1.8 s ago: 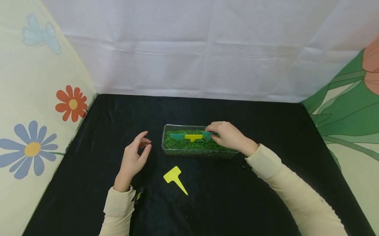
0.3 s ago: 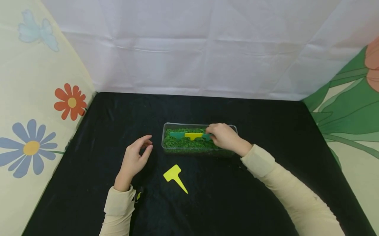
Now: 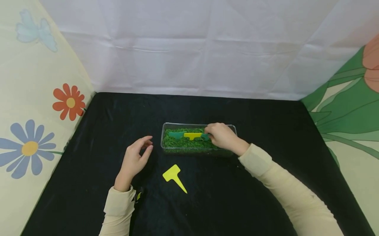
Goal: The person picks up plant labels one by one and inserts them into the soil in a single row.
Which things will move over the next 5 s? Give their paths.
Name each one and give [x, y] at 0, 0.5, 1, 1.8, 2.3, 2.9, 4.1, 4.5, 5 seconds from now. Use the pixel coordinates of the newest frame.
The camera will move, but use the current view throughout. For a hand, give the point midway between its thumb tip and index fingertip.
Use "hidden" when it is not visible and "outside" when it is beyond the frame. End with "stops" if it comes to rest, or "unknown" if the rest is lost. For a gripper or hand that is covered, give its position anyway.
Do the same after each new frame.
yellow T-shaped plant label: [174, 176] [174, 176] [174, 176] [174, 176] [174, 176] [177, 179] [182, 187] [183, 188] [176, 176]
left hand: [160, 143] [161, 143] [161, 143] [162, 145] [171, 151] [191, 168] [193, 185] stops
right hand: [214, 135] [214, 135] [213, 135] [215, 135] [221, 140] [227, 146] [230, 150] stops

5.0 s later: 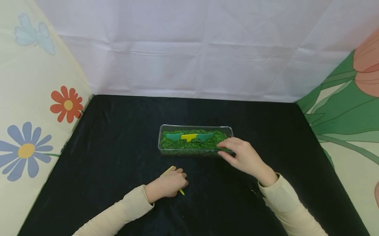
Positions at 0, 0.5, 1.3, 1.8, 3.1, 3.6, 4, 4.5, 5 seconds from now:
yellow T-shaped plant label: [174, 178] [173, 177] [188, 174] [190, 154] [189, 144] [193, 141] [193, 141] [198, 142] [211, 143]
left hand: [190, 189] [191, 188] [199, 173] [196, 155] [194, 136] [193, 134] [191, 134] [186, 134] [179, 137]
right hand: [226, 151] [226, 152] [224, 153] [223, 154] [207, 147] [203, 144] [205, 143] [210, 144] [223, 144]

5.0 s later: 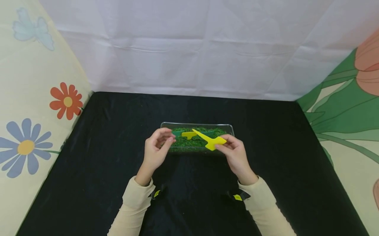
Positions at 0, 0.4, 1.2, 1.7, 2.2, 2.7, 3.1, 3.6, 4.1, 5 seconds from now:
yellow T-shaped plant label: [211, 141] [228, 140] [242, 138] [239, 138] [228, 135] [221, 132] [218, 133] [218, 133] [217, 135] [214, 136]
left hand: [180, 135] [172, 136] [153, 135] [152, 136] [152, 137] [148, 137] [147, 137] [148, 137] [149, 138] [151, 139]
right hand: [223, 142] [240, 142] [254, 139] [254, 136] [241, 134] [231, 129] [227, 130] [227, 131] [225, 132] [224, 134]

